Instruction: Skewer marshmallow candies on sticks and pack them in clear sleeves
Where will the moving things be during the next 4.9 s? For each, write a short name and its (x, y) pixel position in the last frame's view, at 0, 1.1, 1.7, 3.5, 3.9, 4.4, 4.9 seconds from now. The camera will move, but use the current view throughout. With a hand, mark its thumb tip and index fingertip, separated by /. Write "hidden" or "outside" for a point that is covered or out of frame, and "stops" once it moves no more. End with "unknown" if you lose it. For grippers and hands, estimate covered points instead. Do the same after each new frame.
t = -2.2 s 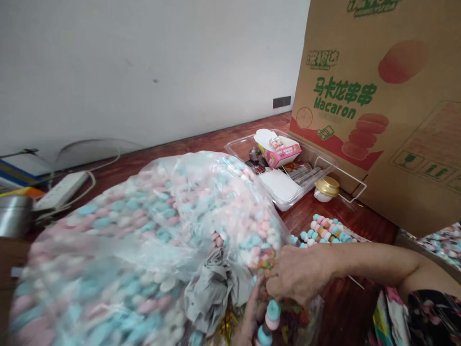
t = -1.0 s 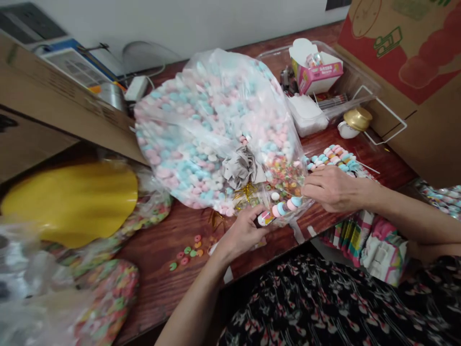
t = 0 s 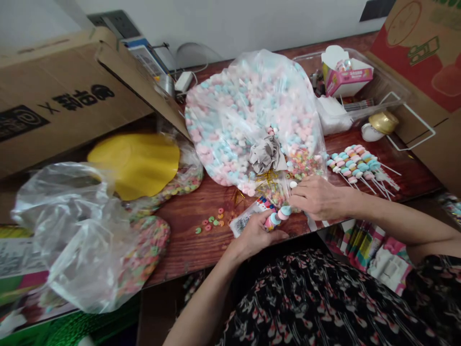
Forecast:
pastel marshmallow skewer: (279, 216) (266, 224) (266, 225) (262, 228) (270, 227) (250, 236) (246, 251)
clear printed candy sleeve: (272, 223) (264, 227) (265, 228) (263, 235) (274, 235) (248, 247) (242, 261)
left hand: (286, 235)/(280, 226) (277, 237)/(272, 208) (276, 232)/(275, 221) (258, 221)/(264, 216) (263, 222)/(269, 223) (256, 224)/(258, 230) (263, 233)/(265, 240)
right hand: (300, 202)/(298, 205) (284, 206)/(282, 210) (276, 217)/(275, 217) (262, 216)/(259, 221) (265, 215)/(260, 220) (264, 223)/(252, 228) (268, 221)/(269, 226)

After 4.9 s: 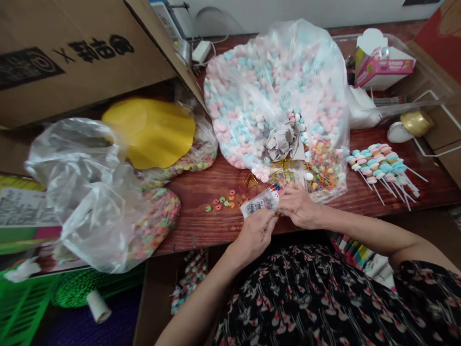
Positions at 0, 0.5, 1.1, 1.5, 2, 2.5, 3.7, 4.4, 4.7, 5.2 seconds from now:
pastel marshmallow skewer: (260, 234) (254, 248) (216, 242) (217, 242) (245, 211) (264, 235) (275, 216) (278, 214) (282, 214) (278, 244)
clear printed candy sleeve: (255, 243) (248, 256) (215, 253) (218, 252) (245, 220) (260, 245) (273, 227) (275, 224) (280, 219) (271, 246)
gold twist tie: hidden hidden hidden (234, 171) (247, 183) (276, 217) (290, 203) (286, 203) (290, 208) (295, 234)
left hand: (277, 220)/(278, 226) (268, 232)/(269, 241) (218, 227)/(224, 225) (217, 226)/(222, 226) (244, 195)/(247, 191) (271, 221)/(275, 217) (282, 205)/(283, 206) (283, 206)/(285, 214) (291, 211)/(290, 220) (295, 242)/(294, 244)
right hand: (282, 208)/(282, 213) (271, 227)/(271, 230) (242, 180)/(243, 181) (242, 178)/(240, 178) (251, 182)/(250, 187) (278, 216)/(281, 218) (298, 207)/(290, 204) (289, 208)/(286, 201) (290, 212)/(294, 214) (303, 241)/(301, 241)

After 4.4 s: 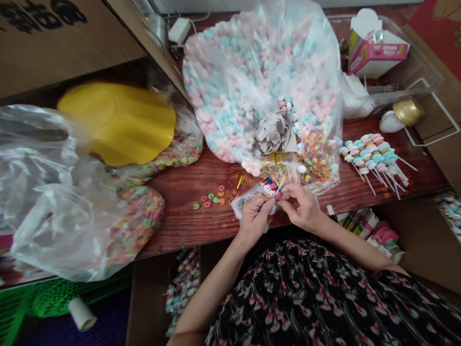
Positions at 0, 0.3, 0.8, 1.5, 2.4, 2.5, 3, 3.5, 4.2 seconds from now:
pastel marshmallow skewer: (270, 210) (274, 209) (270, 240) (270, 219) (269, 188) (264, 198) hidden hidden hidden
clear printed candy sleeve: (267, 220) (271, 215) (263, 243) (264, 215) (269, 194) (262, 203) hidden hidden hidden
gold twist tie: (278, 197) (282, 202) (288, 229) (281, 224) hidden hidden hidden hidden hidden
left hand: (275, 201)/(278, 208) (283, 206)/(283, 215) (288, 237)/(286, 239) (276, 229)/(267, 220) (271, 200)/(274, 177) (266, 208)/(275, 192) (213, 266)/(217, 259) (261, 201)/(268, 195) (256, 199)/(259, 198)
right hand: (281, 203)/(278, 195) (282, 207)/(287, 208) (296, 236)/(294, 235) (285, 228)/(287, 225) (276, 191)/(280, 198) (270, 203)/(275, 206) (271, 228)/(272, 233) (351, 183)/(345, 184) (397, 167)/(397, 165)

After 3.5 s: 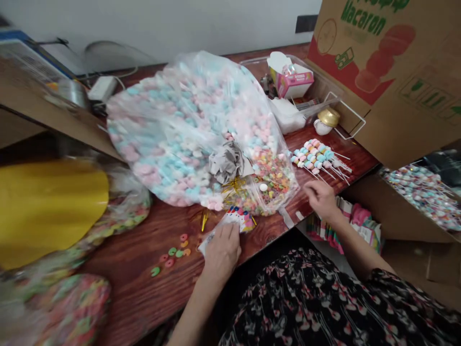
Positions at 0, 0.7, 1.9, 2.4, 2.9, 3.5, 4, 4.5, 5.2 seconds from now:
pastel marshmallow skewer: hidden hidden (261, 198) (260, 211) (261, 210) (257, 213) (256, 208) (254, 213) (251, 219)
clear printed candy sleeve: (232, 224) (227, 223) (236, 228) (237, 227) (236, 226) (232, 228) (231, 227) (229, 227) (226, 232)
left hand: (232, 237)/(238, 227) (226, 238)/(229, 234) (225, 234)/(230, 240) (234, 239)/(239, 232) (233, 236)/(236, 236) (227, 237)/(227, 234) (227, 234)/(227, 233) (228, 237)/(226, 233) (226, 237)/(228, 238)
right hand: (306, 189)/(302, 191) (336, 163)/(337, 161) (285, 203)/(280, 203) (285, 208)/(281, 210) (286, 209)/(282, 211) (280, 210)/(277, 212) (280, 209)/(276, 209) (276, 211)/(272, 213) (277, 218)/(274, 220)

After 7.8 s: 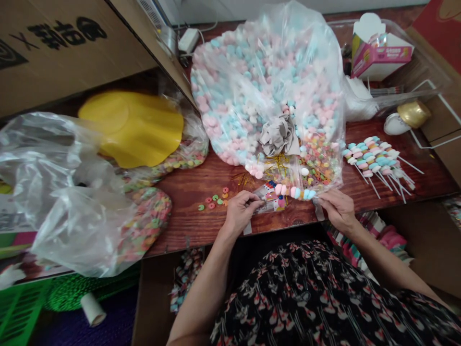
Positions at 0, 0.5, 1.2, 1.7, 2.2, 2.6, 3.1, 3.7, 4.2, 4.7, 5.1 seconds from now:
pastel marshmallow skewer: (295, 192) (293, 196) (290, 207) (284, 195) (285, 201) (283, 201) (277, 202) (280, 211) (281, 214) (281, 199) (282, 209)
clear printed candy sleeve: (267, 198) (267, 199) (267, 205) (267, 199) (270, 209) (277, 208) (274, 211) (271, 215) (275, 222) (271, 204) (272, 219)
left hand: (262, 202)/(260, 204) (262, 202)/(261, 205) (263, 202)/(262, 206) (261, 205)/(264, 205) (283, 221)/(282, 194) (293, 220)/(286, 177) unknown
right hand: (320, 202)/(315, 200) (317, 205)/(311, 204) (317, 211)/(307, 209) (311, 193)/(304, 193) (316, 193)/(308, 194) (303, 194)/(300, 198) (305, 193)/(297, 196) (303, 206)/(300, 206) (300, 205)/(300, 204) (302, 191)/(302, 196) (306, 192)/(297, 196)

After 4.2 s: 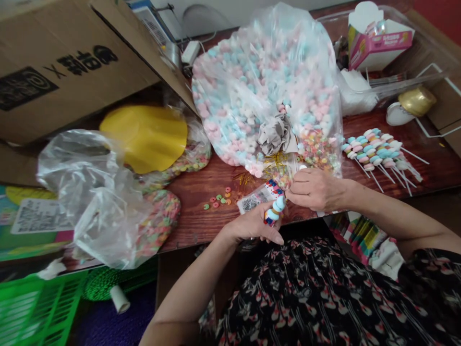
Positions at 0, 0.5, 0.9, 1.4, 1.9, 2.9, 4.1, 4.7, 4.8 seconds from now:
pastel marshmallow skewer: (276, 210) (277, 196) (278, 205) (282, 204) (278, 211) (279, 197) (277, 202) stops
clear printed candy sleeve: (271, 218) (269, 202) (270, 216) (269, 216) (270, 219) (264, 204) (268, 209) (273, 210) (272, 210)
left hand: (283, 244)/(285, 218) (275, 215)/(267, 187) (273, 223)/(276, 218) (276, 235)/(280, 221) (285, 236)/(286, 216) (267, 217)/(264, 179) (274, 222)/(278, 208) (280, 225)/(282, 196) (274, 224)/(273, 187)
right hand: (293, 200)/(294, 200) (296, 187)/(297, 192) (299, 188)/(292, 193) (308, 190)/(299, 193) (301, 201)/(297, 202) (302, 192)/(296, 197) (299, 193)/(297, 197) (296, 201)/(294, 203) (297, 199)/(294, 202)

